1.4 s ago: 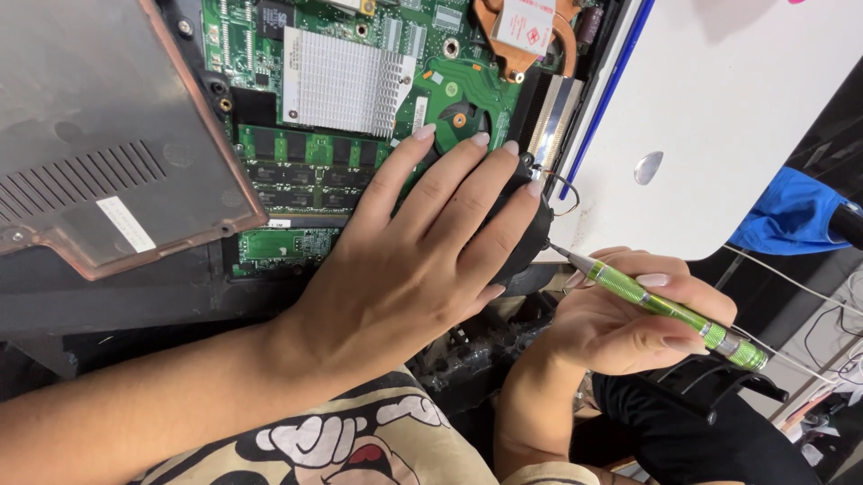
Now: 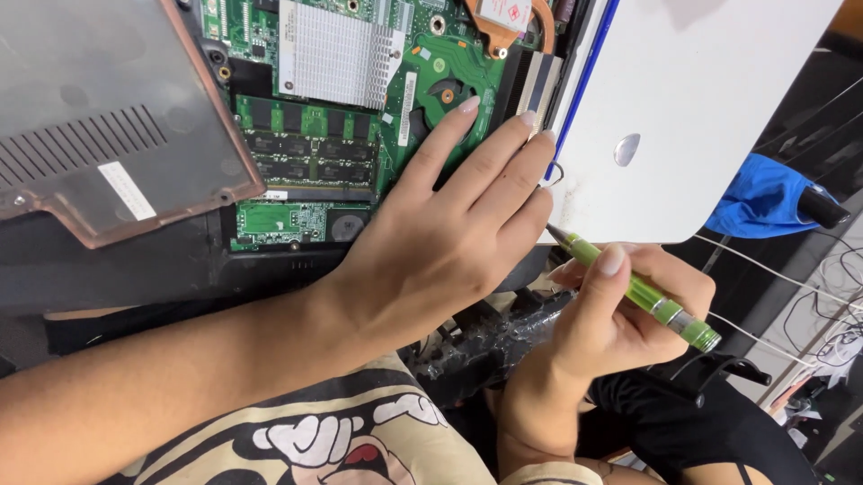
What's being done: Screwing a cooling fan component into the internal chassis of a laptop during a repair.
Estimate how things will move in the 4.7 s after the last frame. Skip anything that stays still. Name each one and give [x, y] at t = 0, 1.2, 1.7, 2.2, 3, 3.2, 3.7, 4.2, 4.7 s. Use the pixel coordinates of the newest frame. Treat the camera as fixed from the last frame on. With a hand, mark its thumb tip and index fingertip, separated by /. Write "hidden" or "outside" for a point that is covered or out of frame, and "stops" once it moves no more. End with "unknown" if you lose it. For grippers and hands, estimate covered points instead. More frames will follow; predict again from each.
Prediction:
green precision screwdriver: [636, 290] [637, 294] [622, 305] [636, 294] [646, 292] [642, 294] [653, 301] stops
black laptop cooling fan: [519, 264] hidden [504, 159] [506, 159] [467, 193] [466, 186] [458, 193] [458, 209] [458, 206]
left hand: [530, 195]/[533, 189] [561, 208]/[547, 205] [557, 205]/[541, 224] [569, 197]/[547, 219] [575, 204]/[556, 227] [570, 211]/[557, 225] [596, 228]/[584, 232] [612, 248]/[603, 239] [597, 235]/[595, 246]
right hand: [614, 254]/[629, 260] [579, 246]/[610, 266] [591, 308]/[638, 271] [589, 278]/[656, 287] [601, 272]/[668, 251] [622, 292]/[637, 277] [624, 306]/[661, 285] [616, 304]/[672, 269] [599, 300]/[667, 286]

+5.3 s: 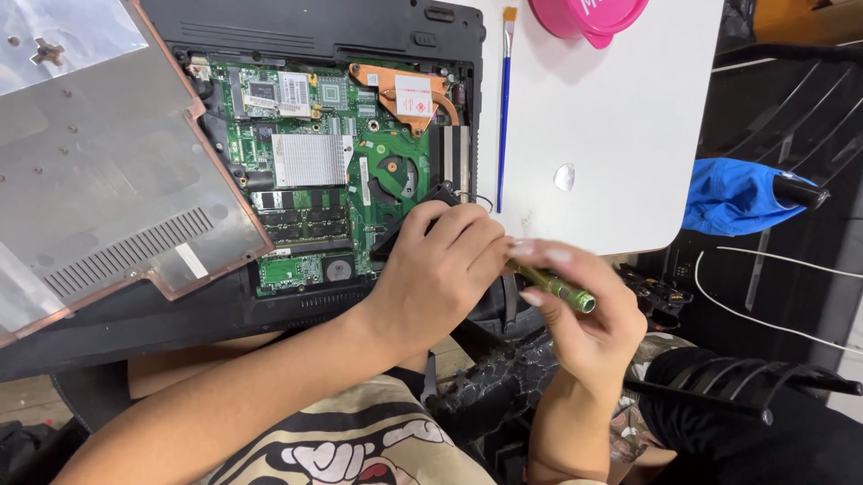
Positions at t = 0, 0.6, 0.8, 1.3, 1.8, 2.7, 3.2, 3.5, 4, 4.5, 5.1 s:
green precision screwdriver: [550, 283] [553, 278] [547, 278] [566, 271] [552, 276] [525, 313] [520, 315] [513, 318] [513, 313] stops
black laptop cooling fan: [407, 229] [402, 229] [401, 230] [449, 218] [436, 247] [431, 263] [424, 264] stops
left hand: [509, 244]/[502, 247] [507, 238]/[503, 251] [506, 246]/[499, 250] [500, 291]/[489, 228] [462, 282]/[438, 201] [444, 309]/[436, 216] [432, 311]/[405, 212] [426, 313]/[401, 216] stops
right hand: [525, 290]/[547, 254] [505, 283]/[570, 270] [527, 283]/[547, 261] [539, 265]/[594, 268] [549, 282]/[583, 270] [526, 320]/[560, 311] [518, 321]/[551, 314] [501, 321]/[541, 318] [502, 318]/[545, 313] [497, 311]/[547, 312] [497, 309]/[545, 310]

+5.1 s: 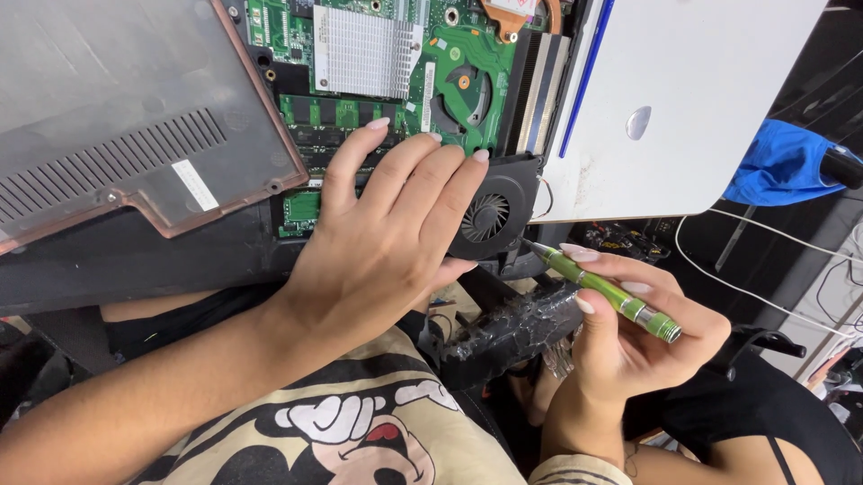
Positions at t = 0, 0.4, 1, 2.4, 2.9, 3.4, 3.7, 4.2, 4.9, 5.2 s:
green precision screwdriver: [604, 290] [602, 291] [565, 281] [552, 267] [542, 269] [544, 269] [538, 268] [539, 267] [620, 291] [728, 255]
left hand: [468, 268]/[475, 154] [466, 268]/[475, 154] [469, 276]/[474, 154] [465, 275]/[470, 165] [463, 274]/[467, 165] [460, 278]/[464, 166] [461, 278]/[465, 165] [464, 272]/[468, 171] [471, 275]/[481, 168] [489, 284]/[508, 163]
right hand: [589, 286]/[650, 295] [589, 286]/[648, 298] [563, 315]/[575, 301] [556, 292]/[582, 280] [560, 300]/[568, 277] [586, 468]/[568, 269] [585, 295]/[556, 267] [549, 290]/[560, 283] [616, 312]/[615, 283] [752, 279]/[695, 264]

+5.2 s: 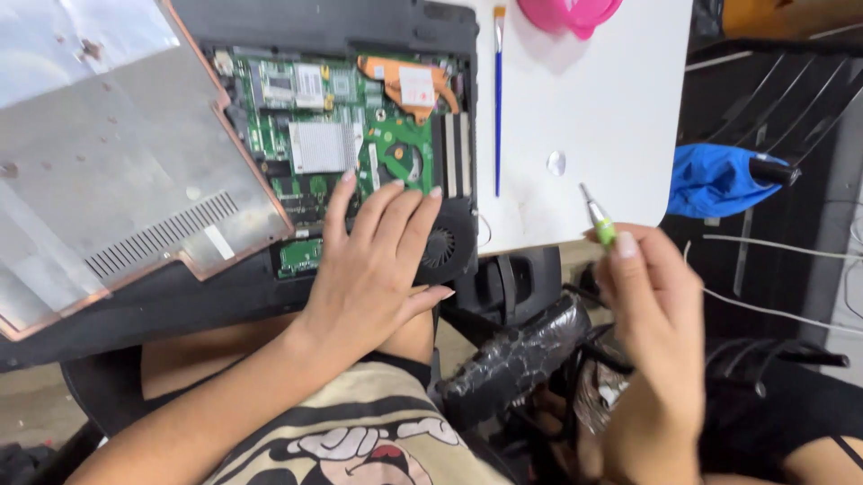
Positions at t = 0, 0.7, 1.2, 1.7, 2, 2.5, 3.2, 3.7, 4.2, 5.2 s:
green precision screwdriver: [603, 229] outside outside [495, 181] [460, 259] [477, 300] [430, 287] [513, 319] stops
left hand: [451, 295]/[432, 194] [428, 292]/[430, 221] [406, 292]/[404, 235] [415, 292]/[404, 277] [443, 324]/[449, 302] [424, 305]/[430, 291] [401, 303]/[389, 292] [410, 314]/[396, 301] [412, 318]/[404, 301] [412, 309]/[412, 297]
right hand: [621, 241]/[587, 242] outside outside [458, 217]/[452, 224] [436, 295]/[431, 310] [443, 315]/[413, 302] [451, 308]/[438, 290] [529, 321]/[510, 310] [535, 320]/[520, 308] [531, 321]/[520, 303]

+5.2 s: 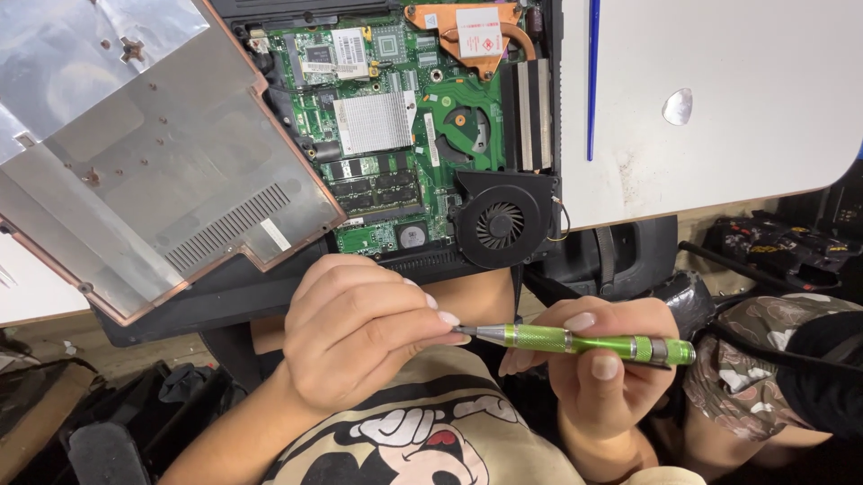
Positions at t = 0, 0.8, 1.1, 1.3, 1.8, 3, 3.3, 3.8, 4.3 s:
green precision screwdriver: [580, 342] [587, 351] [589, 346] [587, 341] [602, 320] [646, 251] [641, 246] [632, 244] [636, 223]
tiny screw: [456, 329] [463, 323] [467, 322] [470, 318] [487, 296] [551, 196] [549, 194] [546, 189] [542, 186]
left hand: [450, 331]/[451, 316] [466, 331]/[457, 315] [452, 319]/[461, 313] [457, 319]/[465, 307] [486, 305]/[480, 268] [530, 251]/[503, 174] [532, 252]/[503, 169] [520, 249]/[527, 194] [510, 252]/[523, 194]
right hand: [601, 354]/[590, 324] [605, 366]/[587, 335] [608, 361]/[593, 331] [602, 354]/[590, 324] [638, 333]/[620, 310] [656, 257]/[658, 242] [644, 250]/[655, 236] [626, 246]/[644, 231] [602, 217]/[627, 207]

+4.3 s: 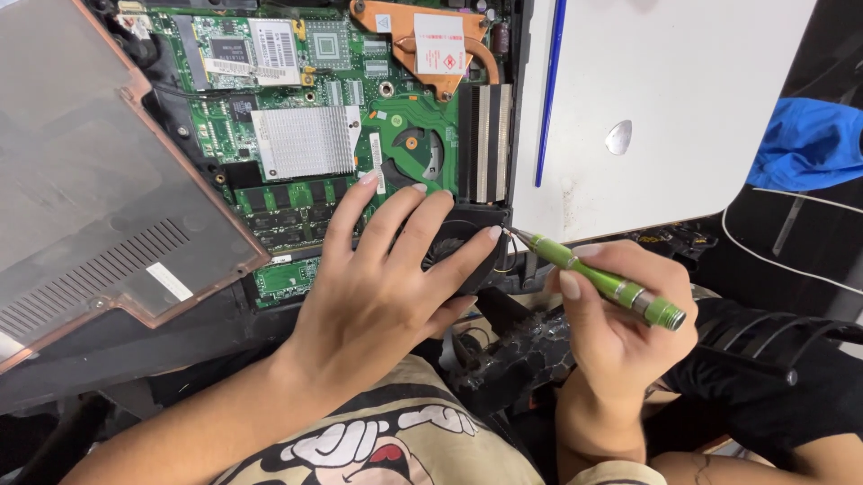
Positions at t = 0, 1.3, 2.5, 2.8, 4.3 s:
green precision screwdriver: [600, 279] [603, 270] [609, 267] [608, 266] [609, 250]
left hand: [465, 286]/[485, 233] [461, 307]/[485, 231] [465, 306]/[484, 230] [466, 305]/[483, 230] [483, 233]/[486, 228]
right hand: [568, 270]/[591, 259] [543, 263]/[545, 244] [555, 254]/[573, 243] [553, 252]/[571, 242] [576, 244]/[577, 233]

